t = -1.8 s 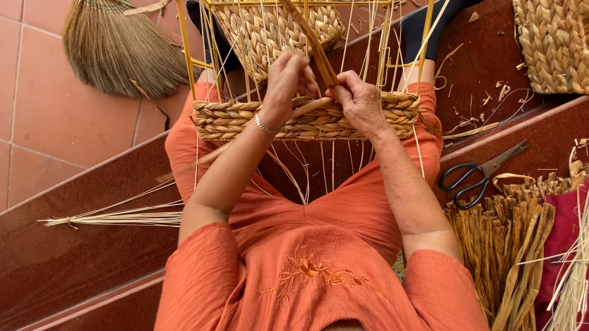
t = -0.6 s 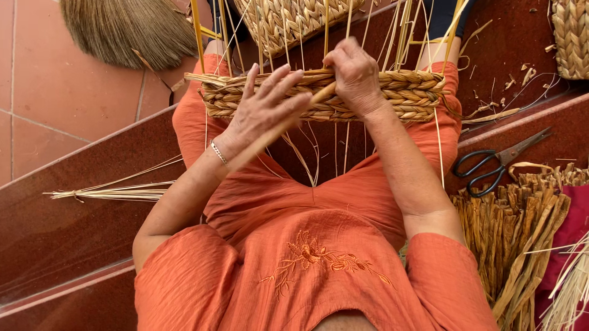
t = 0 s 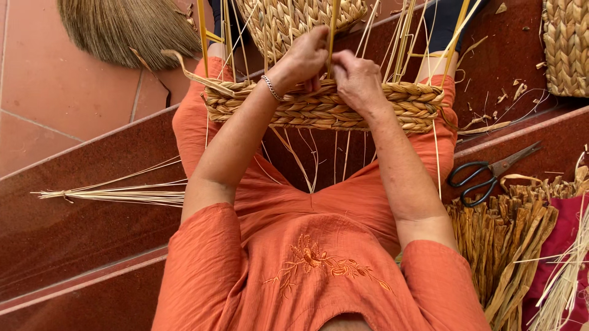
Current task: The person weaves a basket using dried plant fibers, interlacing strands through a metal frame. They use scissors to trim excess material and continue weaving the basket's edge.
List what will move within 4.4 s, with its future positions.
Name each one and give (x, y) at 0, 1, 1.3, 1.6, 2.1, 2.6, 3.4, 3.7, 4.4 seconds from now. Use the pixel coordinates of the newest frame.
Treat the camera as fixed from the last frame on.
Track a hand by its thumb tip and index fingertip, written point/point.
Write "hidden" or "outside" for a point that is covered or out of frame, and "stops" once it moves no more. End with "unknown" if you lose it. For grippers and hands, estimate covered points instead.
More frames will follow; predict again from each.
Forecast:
partly woven basket on yellow metal frame: (322, 101) (323, 100) (320, 97) (321, 102) (324, 101) (326, 103) (326, 101) (329, 101) (335, 102)
dried tan fiber strand: (331, 32) (229, 73) (229, 80) (213, 79) (290, 37) (159, 53) (235, 48) (285, 37) (279, 82)
left hand: (321, 52)/(328, 30) (273, 97)/(257, 83) (257, 89)/(252, 90) (295, 87)/(302, 86) (281, 34)/(293, 45) (286, 88)/(275, 53) (276, 64)/(278, 50) (304, 52)/(297, 57) (274, 80)/(262, 76)
right hand: (339, 65)/(335, 66) (325, 61)/(323, 60) (318, 90)/(311, 73) (316, 73)/(320, 68) (320, 71)/(318, 68) (317, 80)/(311, 79) (308, 83)/(302, 74) (311, 69)/(311, 61) (310, 75)/(306, 61)

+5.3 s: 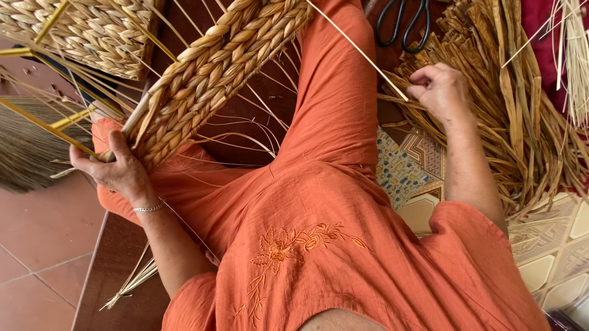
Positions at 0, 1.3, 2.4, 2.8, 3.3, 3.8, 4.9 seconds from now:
long dried brown fiber strand: hidden (135, 154) (174, 139) (149, 161) (159, 185) (113, 148) (141, 124)
left hand: (112, 132)/(71, 144) (39, 203)/(54, 190) (182, 151)/(183, 142) (182, 178)/(185, 162) (150, 182)/(160, 170) (65, 193)/(53, 172) (156, 135)/(139, 131)
right hand: (411, 89)/(414, 82) (227, 120)/(221, 115) (208, 200)/(196, 199) (204, 216)/(193, 220) (185, 204)/(164, 208) (152, 85)/(135, 74) (156, 72)/(141, 60)

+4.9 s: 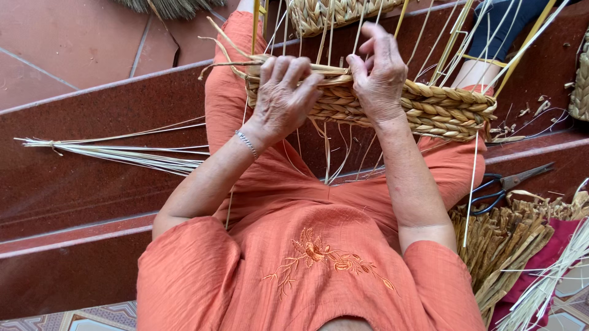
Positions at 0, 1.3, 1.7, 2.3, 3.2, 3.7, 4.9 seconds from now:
long dried brown fiber strand: (308, 68) (286, 77) (281, 68) (312, 73) (289, 67) (305, 26) (267, 48)
left hand: (315, 88)/(317, 75) (317, 55)/(312, 58) (296, 45)/(307, 54) (297, 68)/(295, 70) (286, 92)/(283, 85) (309, 54)/(311, 50) (271, 60)/(285, 65)
right hand: (355, 53)/(362, 38) (342, 65)/(339, 65) (339, 59)/(338, 55) (328, 57)/(332, 62) (329, 60)/(322, 56) (328, 65)/(325, 63) (323, 60)/(320, 58)

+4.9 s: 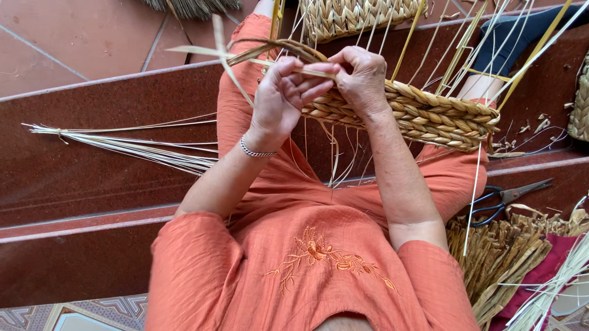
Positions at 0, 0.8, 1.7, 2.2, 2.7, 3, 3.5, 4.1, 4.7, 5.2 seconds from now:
partly woven basket on yellow metal frame: (382, 103) (376, 106) (376, 100) (373, 100) (370, 107) (373, 111) (375, 102) (400, 106) (380, 114) (400, 112)
long dried brown fiber strand: (281, 46) (277, 74) (299, 64) (284, 61) (305, 31) (326, 30) (285, 64) (271, 79) hidden hidden
left hand: (287, 55)/(301, 61) (245, 69)/(244, 65) (263, 76)/(282, 48) (286, 79)/(274, 83) (300, 73)/(306, 63) (321, 32)/(320, 30) (306, 70)/(303, 44) (289, 76)/(268, 72) (251, 68)/(251, 50) (250, 58)/(255, 55)
right hand: (335, 61)/(332, 59) (336, 60)/(336, 63) (364, 35)/(385, 26) (327, 77)/(319, 61) (326, 67)/(326, 61) (328, 68)/(329, 64) (323, 63)/(319, 64) (341, 69)/(341, 58) (457, 234)/(457, 233) (469, 240)/(472, 240)

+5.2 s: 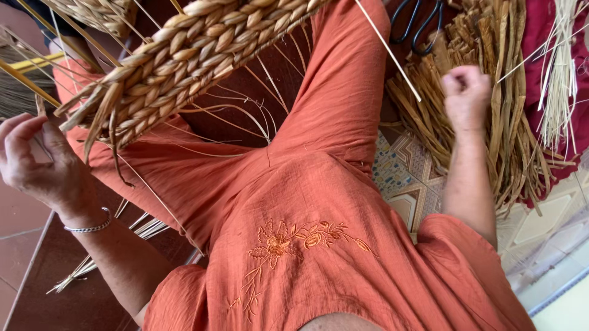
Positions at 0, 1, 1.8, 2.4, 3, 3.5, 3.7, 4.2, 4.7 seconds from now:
partly woven basket on yellow metal frame: (193, 55) (168, 91) (159, 90) (36, 193) (156, 82) (163, 68) (164, 70) (144, 80) (147, 70)
long dried golden fiber strand: hidden (48, 185) (9, 224) outside (1, 165) (12, 151) (21, 148) outside (16, 170)
right hand: (446, 78)/(448, 76) (124, 67)/(111, 55) (131, 70)/(129, 65) (108, 213)/(69, 214) (124, 77)/(117, 75) (118, 50)/(114, 46) (112, 48)/(95, 37) (94, 83)/(87, 79) (90, 72)/(80, 73)

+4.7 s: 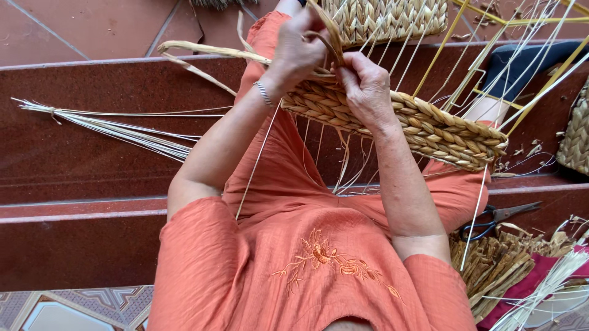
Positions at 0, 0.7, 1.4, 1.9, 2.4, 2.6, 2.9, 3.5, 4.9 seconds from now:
partly woven basket on yellow metal frame: (398, 114) (398, 119) (397, 120) (392, 120) (393, 116) (393, 117) (387, 118) (391, 117) (377, 117)
long dried golden fiber strand: (221, 52) (206, 90) (215, 87) (244, 10) (245, 1) (238, 8) (221, 20) (209, 43) (270, 32)
left hand: (330, 29)/(328, 26) (302, 71)/(299, 60) (278, 85)/(269, 78) (308, 66)/(312, 57) (283, 27)/(294, 41) (271, 59)/(295, 72) (298, 61)/(288, 25) (276, 78)/(261, 54) (280, 37)/(277, 31)
right hand: (339, 68)/(335, 63) (329, 69)/(330, 73) (327, 69)/(321, 60) (325, 71)/(322, 66) (328, 63)/(324, 57) (320, 63)/(320, 51) (314, 69)/(311, 67) (322, 52)/(337, 28) (299, 60)/(302, 56)

